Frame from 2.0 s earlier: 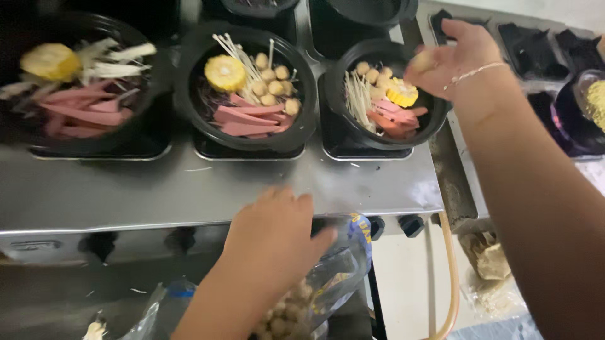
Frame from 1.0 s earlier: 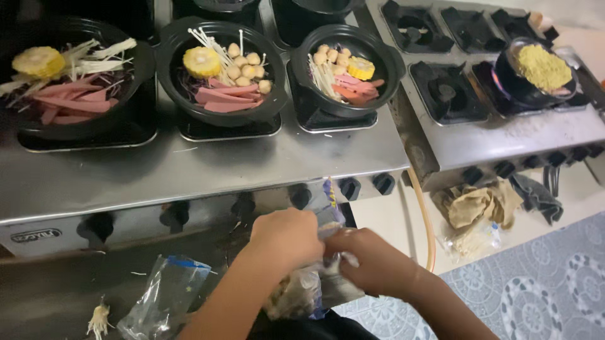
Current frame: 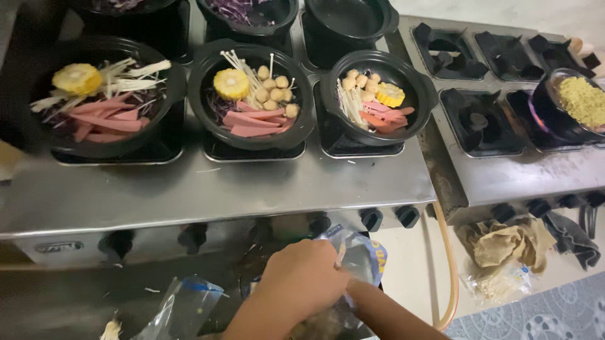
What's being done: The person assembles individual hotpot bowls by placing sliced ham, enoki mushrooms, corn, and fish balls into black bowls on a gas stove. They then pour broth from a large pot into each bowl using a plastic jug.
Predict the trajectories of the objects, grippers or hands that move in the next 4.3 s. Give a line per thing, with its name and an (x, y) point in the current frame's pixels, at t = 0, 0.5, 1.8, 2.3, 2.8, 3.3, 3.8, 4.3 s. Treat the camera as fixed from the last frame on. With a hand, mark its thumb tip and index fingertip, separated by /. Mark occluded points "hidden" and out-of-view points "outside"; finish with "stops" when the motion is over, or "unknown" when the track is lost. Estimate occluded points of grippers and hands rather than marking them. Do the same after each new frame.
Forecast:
plastic bag of fish balls: (348, 269) (343, 278) (302, 276) (309, 284) (283, 294) (246, 299) (239, 290) (244, 290)
handful of fish balls: hidden hidden hidden hidden hidden (277, 251) (288, 253) (222, 92)
left hand: (337, 273)/(327, 273) (335, 263)/(319, 279) (257, 305)/(251, 318) (262, 312)/(255, 318) (227, 278)/(227, 288) (231, 269)/(219, 285) (224, 270)/(219, 282) (254, 335)/(241, 331)
right hand: (309, 281)/(306, 272) (385, 149)/(373, 152) (277, 252)/(268, 267) (282, 266)/(271, 279) (283, 250)/(266, 262) (285, 221)/(272, 239) (285, 217)/(286, 238) (237, 62)/(232, 81)

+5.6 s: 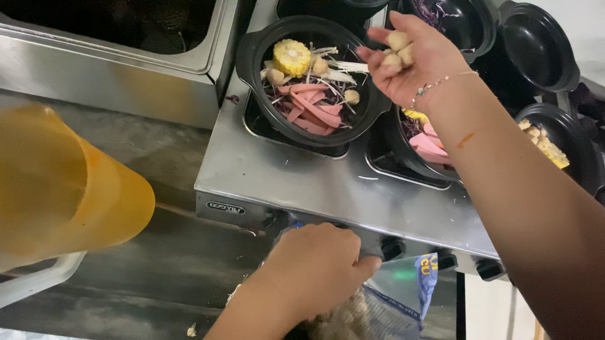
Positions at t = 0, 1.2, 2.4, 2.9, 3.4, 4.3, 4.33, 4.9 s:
plastic bag of fish balls: (376, 307) (380, 315) (361, 339) (359, 334) (359, 327) outside outside outside
handful of fish balls: (397, 52) (323, 81) (323, 81) (323, 81) (323, 81) (323, 81) (323, 81) hidden
left hand: (375, 266)/(341, 274) (381, 272)/(349, 277) (289, 72)/(313, 53) unknown
right hand: (396, 15)/(374, 37) (390, 38)/(382, 29) (392, 310)/(380, 307) (373, 320)/(361, 309) outside outside outside outside

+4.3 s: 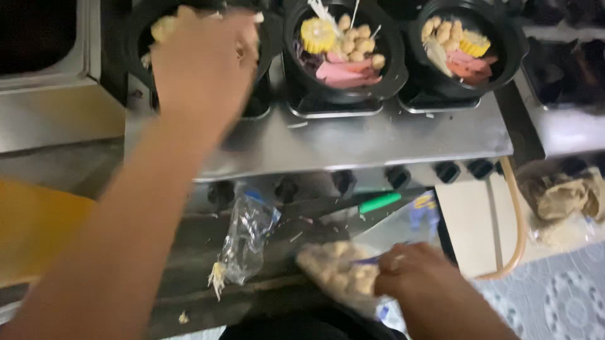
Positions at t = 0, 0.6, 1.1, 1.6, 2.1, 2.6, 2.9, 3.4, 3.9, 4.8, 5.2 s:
plastic bag of fish balls: (354, 266) outside outside outside outside outside outside outside outside hidden hidden
left hand: (263, 64)/(251, 46) outside outside outside outside outside outside outside (594, 94)/(582, 94) outside outside
right hand: (397, 301)/(377, 296) outside outside outside outside outside outside outside outside outside outside

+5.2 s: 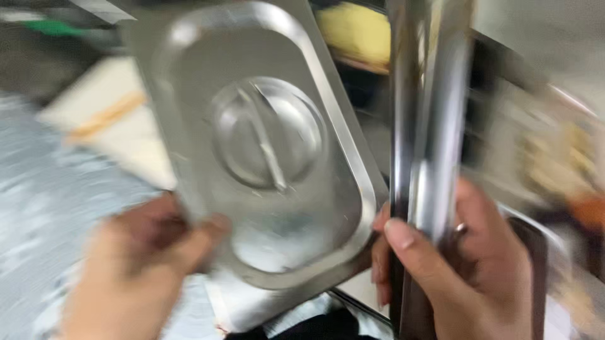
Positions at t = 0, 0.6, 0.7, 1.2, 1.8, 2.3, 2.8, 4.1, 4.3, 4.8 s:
metal tongs: (427, 142) outside outside outside outside outside outside outside outside outside
steel pan lid: (265, 137) outside outside outside outside outside outside outside stops
steel pan of kimchi: (267, 151) outside outside outside outside stops
left hand: (224, 224)/(222, 220) outside outside outside outside outside outside outside outside outside
right hand: (399, 226)/(396, 201) outside outside outside outside outside outside outside outside outside

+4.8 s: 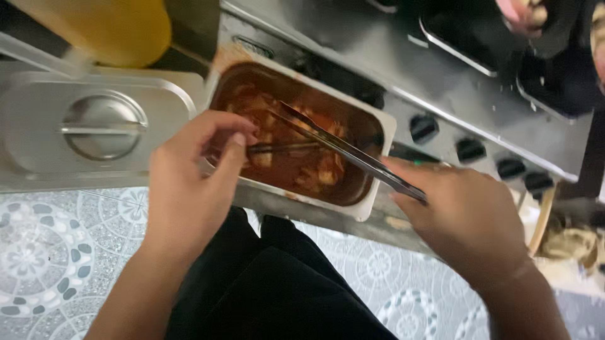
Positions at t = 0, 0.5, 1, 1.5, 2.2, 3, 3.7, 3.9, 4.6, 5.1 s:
metal tongs: (348, 151) (299, 142) (318, 154) (382, 189) (356, 139) (425, 191) outside (569, 56) (294, 156) (297, 161)
clump of kimchi: hidden hidden hidden (293, 121) (299, 128) (345, 133) outside stops
left hand: (239, 139)/(248, 130) (216, 146)/(227, 136) (187, 136)/(200, 128) (194, 132)/(209, 124) (227, 138)/(239, 129) (251, 118)/(262, 112) (249, 105)/(260, 101) (222, 116)/(232, 111) (200, 140)/(212, 133) (203, 135)/(216, 126)
right hand: (387, 191)/(380, 153) (344, 175)/(331, 143) (357, 192)/(348, 168) (415, 244)/(414, 212) (418, 169)/(398, 144) (477, 257)/(471, 235) (589, 91)/(604, 69) (559, 97)/(573, 70) (337, 198)/(336, 176) (337, 205)/(332, 175)

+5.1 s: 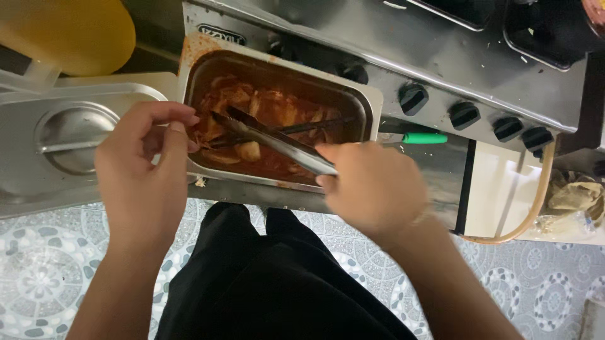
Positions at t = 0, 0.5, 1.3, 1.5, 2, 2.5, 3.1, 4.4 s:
metal tongs: (282, 142) (311, 135) outside outside outside (360, 146) (429, 164) (286, 133)
steel pan lid: (78, 142) (78, 142) (78, 142) (78, 142) (78, 142) (69, 135) (107, 166) (288, 141)
steel pan of kimchi: (279, 115) (279, 115) (279, 115) (279, 115) (279, 115) (279, 115) (279, 115) (294, 152)
clump of kimchi: hidden (216, 89) outside outside outside outside hidden hidden
left hand: (179, 124)/(190, 115) (171, 117)/(181, 110) (274, 82)/(283, 76) (333, 85)/(341, 78) (219, 149)/(214, 136) (61, 154)/(55, 132) (136, 195)/(131, 150) (187, 134)/(194, 126)
right hand: (328, 180)/(320, 151) (353, 185)/(350, 154) outside outside outside (406, 205)/(411, 164) (414, 229)/(436, 203) (371, 152)/(371, 145)

